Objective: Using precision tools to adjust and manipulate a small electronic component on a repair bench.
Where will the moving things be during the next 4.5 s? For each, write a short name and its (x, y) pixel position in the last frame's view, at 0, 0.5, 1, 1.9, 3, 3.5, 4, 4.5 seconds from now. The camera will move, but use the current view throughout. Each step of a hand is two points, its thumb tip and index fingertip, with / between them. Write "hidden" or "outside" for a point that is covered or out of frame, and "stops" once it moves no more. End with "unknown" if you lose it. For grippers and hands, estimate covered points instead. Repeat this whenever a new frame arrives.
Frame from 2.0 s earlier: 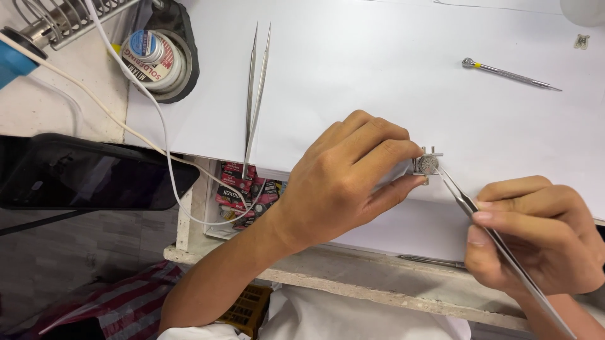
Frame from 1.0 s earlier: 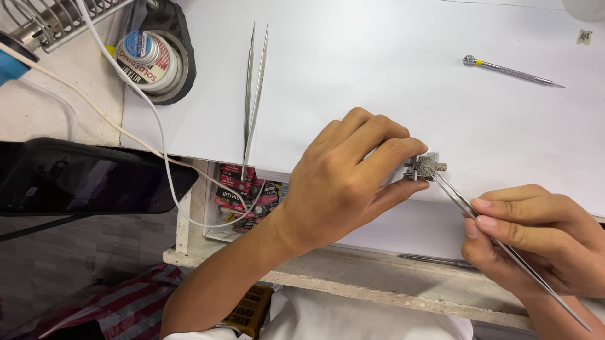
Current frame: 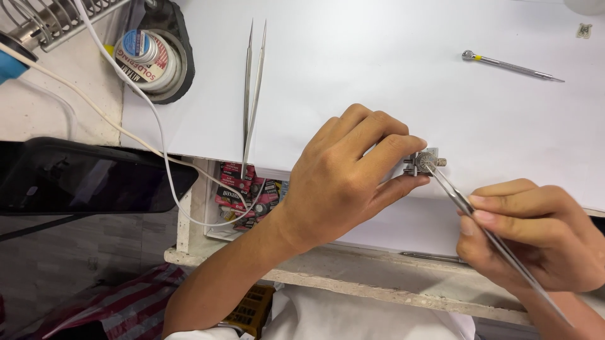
steel tweezers: (499, 246) (494, 244) (567, 178) (528, 177) (518, 176) (517, 180) (515, 178) (515, 183)
left hand: (430, 169)/(416, 147) (430, 169)/(414, 148) (438, 183)/(422, 129) (427, 157)/(417, 151) (425, 155)/(412, 155) stops
right hand: (464, 214)/(489, 206) (461, 211)/(483, 208) (595, 183)/(586, 178) (511, 169)/(522, 175) (517, 167)/(527, 179) (517, 176)/(530, 181) (515, 177)/(523, 182) (508, 179)/(521, 185)

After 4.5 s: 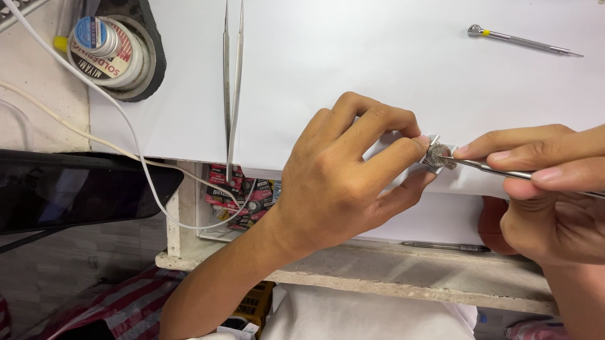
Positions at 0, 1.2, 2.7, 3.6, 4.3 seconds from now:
steel tweezers: (527, 176) (527, 165) (518, 238) (555, 190) (543, 165)
left hand: (425, 147)/(414, 151) (422, 147)/(411, 151) (421, 149)/(405, 159) (424, 156)/(410, 159) (433, 150)/(421, 146)
right hand: (518, 170)/(534, 178) (538, 166)/(556, 160) (477, 221)/(479, 188) (549, 202)/(587, 188) (527, 162)/(546, 162)

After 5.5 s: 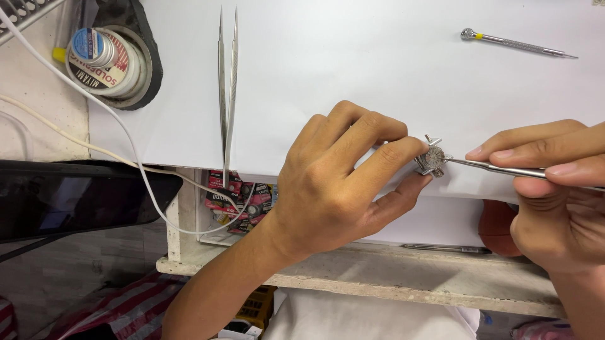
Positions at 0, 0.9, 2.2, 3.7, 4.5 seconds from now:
steel tweezers: (529, 173) (529, 171) (517, 243) (495, 245) (476, 246)
left hand: (424, 154)/(413, 152) (422, 152)/(413, 151) (423, 158)/(414, 149) (418, 157)/(410, 151) (411, 151)/(403, 150)
right hand: (533, 171)/(552, 175) (535, 169)/(555, 172) (489, 253)/(513, 226) (467, 214)/(494, 217) (462, 219)/(482, 236)

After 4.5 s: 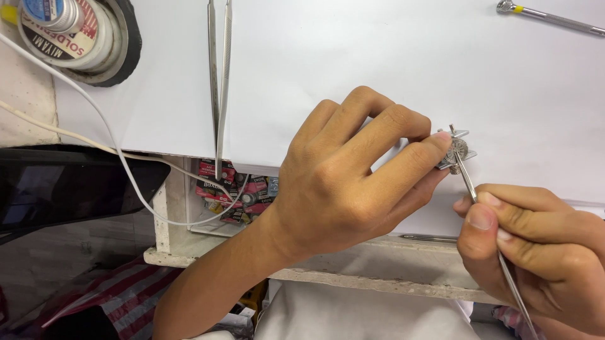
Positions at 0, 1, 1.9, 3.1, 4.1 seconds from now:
steel tweezers: (495, 247) (574, 137) (551, 166) (547, 217) (543, 225)
right hand: (480, 218)/(502, 236) (600, 159)/outside (563, 173)/(581, 165) (530, 224)/(552, 221) (510, 212)/(539, 215)

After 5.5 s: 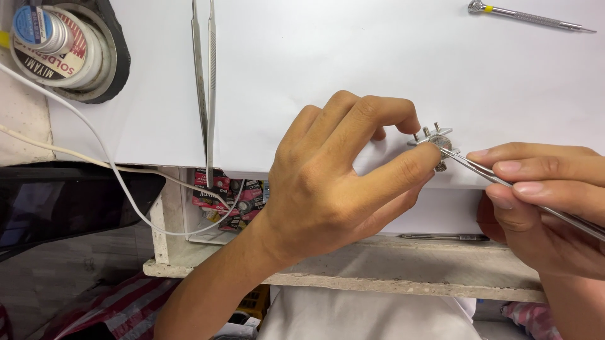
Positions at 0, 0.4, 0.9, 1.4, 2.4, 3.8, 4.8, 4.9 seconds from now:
steel tweezers: (527, 197) (527, 198) (526, 202) (529, 202) (526, 220) (519, 218) (514, 239) (512, 239)
left hand: (401, 140)/(423, 157) (392, 139)/(426, 156) (394, 136)/(432, 158) (387, 132)/(435, 160) (396, 131)/(425, 147) (388, 133)/(425, 144) (405, 136)/(411, 132) (406, 137)/(411, 132)
right hand: (502, 184)/(526, 194) (504, 186)/(527, 196) (500, 187)/(523, 199) (510, 192)/(531, 199) (501, 210)/(502, 205) (490, 202)/(505, 210) (489, 239)/(487, 215) (489, 244)/(484, 214)

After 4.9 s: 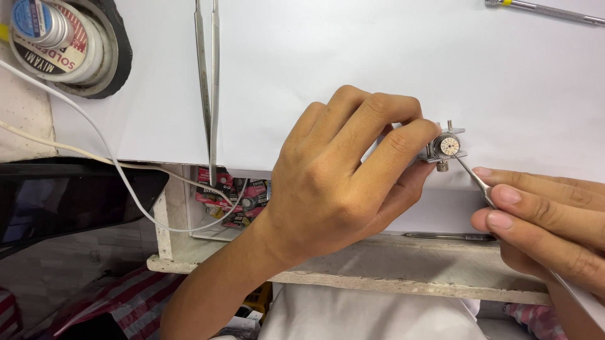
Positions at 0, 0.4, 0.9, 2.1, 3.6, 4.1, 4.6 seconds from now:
steel tweezers: (526, 244) (526, 244) (541, 200) (536, 220) (495, 245) (529, 248) (580, 190)
left hand: (419, 138)/(426, 133) (418, 136)/(425, 134) (417, 133)/(426, 130) (416, 135)/(428, 133) (444, 144)/(421, 140) (444, 150)/(424, 136) (444, 145)/(425, 129)
right hand: (500, 247)/(497, 217) (503, 254)/(487, 213) (537, 228)/(541, 199) (496, 192)/(518, 202) (456, 200)/(510, 247) (492, 200)/(524, 211) (557, 197)/(571, 166)

